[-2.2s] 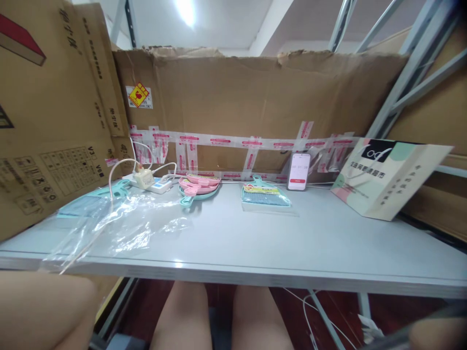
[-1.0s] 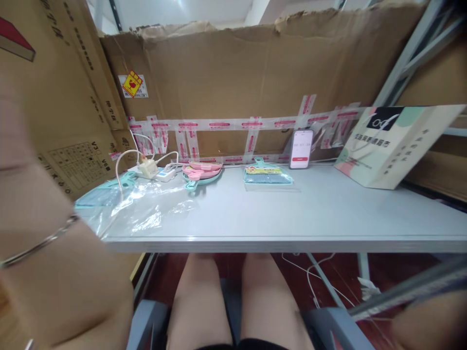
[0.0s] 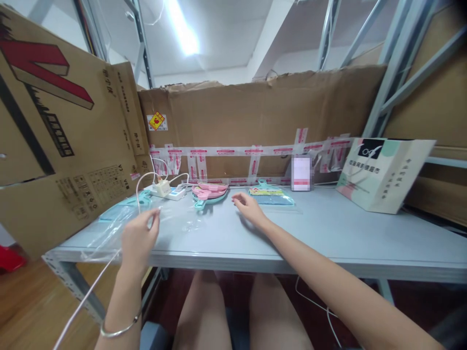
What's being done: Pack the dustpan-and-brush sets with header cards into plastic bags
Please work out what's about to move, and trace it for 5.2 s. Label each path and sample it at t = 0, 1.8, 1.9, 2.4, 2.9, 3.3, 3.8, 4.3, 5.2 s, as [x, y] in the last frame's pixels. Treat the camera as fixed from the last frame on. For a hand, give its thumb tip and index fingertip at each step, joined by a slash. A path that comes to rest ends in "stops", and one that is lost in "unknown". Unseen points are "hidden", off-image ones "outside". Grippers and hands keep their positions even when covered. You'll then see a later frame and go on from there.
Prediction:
pink dustpan-and-brush set: [211, 189] [208, 188] [209, 185] [246, 212] [261, 222] stops
yellow-green header card: hidden hidden hidden [237, 191] [237, 191] [237, 191] [237, 191] [236, 191] [256, 214]
clear plastic bag: [111, 238] [86, 245] [83, 241] [187, 194] [198, 206] [203, 212] [195, 205] stops
left hand: [157, 214]/[160, 210] [115, 237]/[115, 244] [108, 232]/[106, 237] [193, 211]/[191, 218] [174, 221]/[194, 224] [208, 207]/[208, 198] [227, 194]/[223, 193] [231, 182]/[227, 179] [246, 210]/[248, 211]
right hand: [235, 200]/[231, 199] [215, 188]/[213, 188] [218, 185]/[215, 186] [271, 236]/[258, 229] [291, 266]/[279, 249] [286, 214]/[281, 213] [268, 222]/[262, 219] [269, 222]/[264, 219] [287, 207]/[288, 205]

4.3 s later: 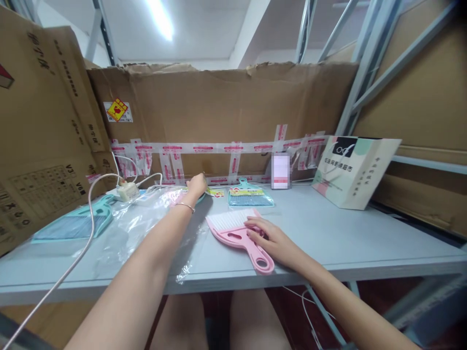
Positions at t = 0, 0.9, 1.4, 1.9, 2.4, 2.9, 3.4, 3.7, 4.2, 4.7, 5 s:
pink dustpan-and-brush set: [236, 231] [240, 233] [240, 233] [240, 236] [262, 246] [226, 186] [210, 184] [215, 188] [210, 193] [222, 182] [223, 183]
yellow-green header card: [215, 193] [236, 220] [239, 221] [241, 224] [272, 231] [240, 185] [221, 181] [227, 185] [223, 190] [233, 184] [229, 184]
clear plastic bag: [150, 219] [150, 219] [150, 219] [150, 219] [150, 219] [161, 240] [167, 242] [167, 243] [164, 245] [172, 190] [187, 188]
left hand: [209, 184]/[206, 181] [224, 218]/[226, 219] [236, 234]/[236, 228] [269, 284]/[265, 290] [238, 303]/[239, 304] [166, 206]/[171, 196] [166, 220]/[178, 214] [168, 217]/[171, 217] [166, 233]/[173, 231] [181, 183]/[182, 189] [194, 186]/[202, 175]
right hand: [248, 233]/[243, 228] [267, 214]/[268, 210] [256, 213]/[260, 210] [257, 211]/[262, 207] [254, 221]/[251, 223] [236, 192]/[231, 188] [221, 187]/[219, 180] [225, 191]/[224, 184] [223, 194]/[222, 187] [232, 184]/[235, 176] [229, 186]/[233, 177]

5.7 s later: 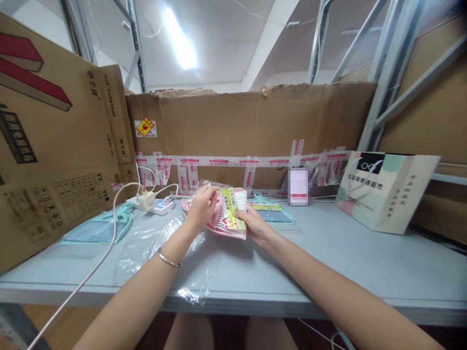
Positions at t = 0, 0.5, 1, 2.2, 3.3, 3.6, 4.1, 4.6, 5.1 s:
pink dustpan-and-brush set: [223, 211] [226, 215] [234, 199] [244, 195] [219, 221] [221, 226] [220, 234] [218, 233] [216, 236]
yellow-green header card: [232, 209] [234, 214] [243, 203] [251, 201] [233, 214] [234, 217] [231, 223] [234, 223] [236, 230]
clear plastic bag: [212, 206] [216, 204] [226, 192] [235, 189] [210, 222] [213, 227] [211, 234] stops
left hand: [215, 194]/[221, 193] [228, 204]/[236, 201] [228, 205]/[235, 204] [231, 199]/[234, 214] [218, 196]/[213, 201] [222, 199]/[215, 203] [217, 201]/[215, 203] [220, 195]/[219, 198] [227, 192]/[227, 196]
right hand: [231, 213]/[232, 205] [234, 215]/[230, 208] [242, 203]/[239, 198] [251, 202]/[252, 198] [233, 214]/[232, 207] [233, 213]/[230, 210] [230, 218]/[225, 212] [232, 221]/[227, 214] [229, 222]/[227, 220]

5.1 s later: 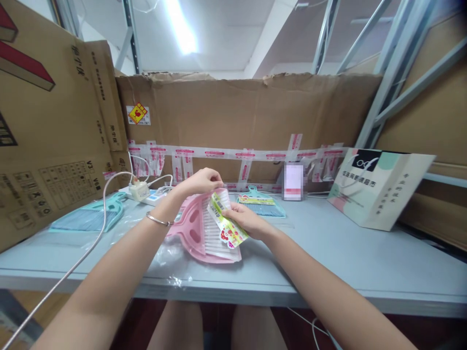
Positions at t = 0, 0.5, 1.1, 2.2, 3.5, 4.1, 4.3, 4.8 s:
pink dustpan-and-brush set: [207, 228] [204, 212] [230, 189] [236, 191] [229, 194] [202, 212] [193, 214] [202, 227]
yellow-green header card: [227, 223] [234, 210] [240, 197] [251, 193] [249, 196] [226, 203] [205, 213] [207, 230]
clear plastic bag: [202, 226] [207, 202] [235, 189] [238, 188] [230, 190] [211, 203] [202, 214] [214, 235]
left hand: [220, 185]/[220, 188] [250, 196]/[253, 192] [226, 211]/[225, 221] [219, 218]/[218, 228] [214, 228]/[216, 239] [201, 222]/[204, 222] [198, 227]/[198, 220] [196, 234]/[202, 239]
right hand: [220, 214]/[218, 213] [231, 200]/[232, 199] [242, 194]/[244, 193] [252, 192]/[253, 190] [245, 193]/[246, 191] [224, 194]/[229, 195] [217, 205]/[229, 197] [231, 190]/[231, 181]

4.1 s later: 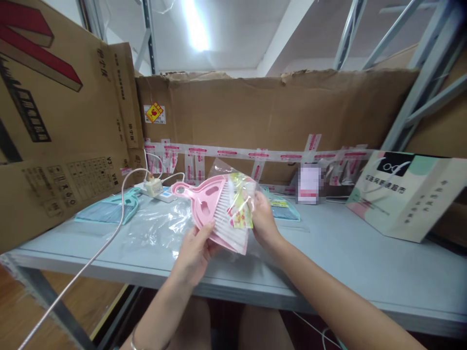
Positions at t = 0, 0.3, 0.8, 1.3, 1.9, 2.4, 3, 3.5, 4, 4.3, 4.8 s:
pink dustpan-and-brush set: [217, 209] [208, 211] [218, 224] [225, 221] [227, 217] [228, 213] [233, 213] [231, 217] [229, 221] [233, 220] [238, 224]
yellow-green header card: [241, 201] [220, 210] [223, 227] [219, 224] [219, 215] [223, 211] [230, 212] [233, 219] [229, 221] [233, 218] [238, 221]
clear plastic bag: [226, 201] [217, 211] [230, 232] [232, 231] [227, 223] [228, 220] [232, 221] [231, 226] [230, 233] [234, 227] [238, 230]
left hand: [216, 219]/[218, 219] [213, 223]/[213, 216] [214, 230]/[217, 235] [198, 210]/[205, 212] [201, 208]/[208, 205] [212, 235]/[218, 222] [209, 233]/[218, 217] [216, 236]/[224, 221] [189, 251]/[202, 220] [183, 234]/[199, 204] [216, 246]/[221, 231]
right hand: [239, 193]/[244, 194] [232, 203]/[244, 195] [247, 189]/[247, 180] [242, 195]/[242, 203] [239, 211]/[231, 210] [245, 198]/[235, 196] [248, 199]/[236, 200] [246, 203]/[234, 200] [244, 212]/[233, 208] [248, 212]/[234, 214] [258, 206]/[253, 207]

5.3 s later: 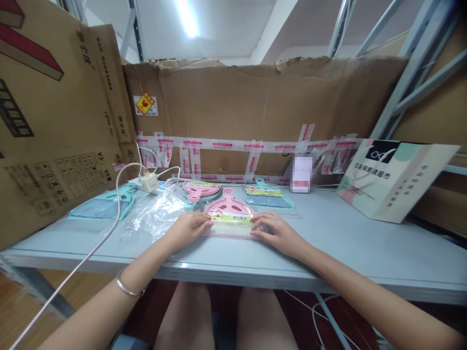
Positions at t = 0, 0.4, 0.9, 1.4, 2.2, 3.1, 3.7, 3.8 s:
pink dustpan-and-brush set: [230, 214] [231, 212] [263, 189] [266, 192] [267, 193] [273, 194] stops
yellow-green header card: [231, 220] [232, 217] [266, 190] [268, 194] [268, 195] [279, 196] stops
clear plastic bag: [231, 220] [231, 217] [263, 193] [266, 195] [267, 196] [273, 198] stops
pink dustpan-and-brush set: [201, 191] [201, 191] [201, 191] [201, 191] [201, 191] [200, 192] [216, 217] [215, 224]
left hand: [211, 222]/[215, 226] [209, 221]/[203, 223] [241, 195]/[239, 195] [251, 191]/[247, 187] [247, 177]/[242, 175] [188, 199]/[192, 199] [185, 239]/[191, 234] [179, 249]/[187, 244]
right hand: [254, 235]/[254, 233] [246, 223]/[254, 216] [278, 197]/[286, 188] [281, 198]/[286, 188] [285, 188]/[289, 181] [294, 183]/[292, 178] [239, 184]/[238, 189] [233, 184]/[233, 187]

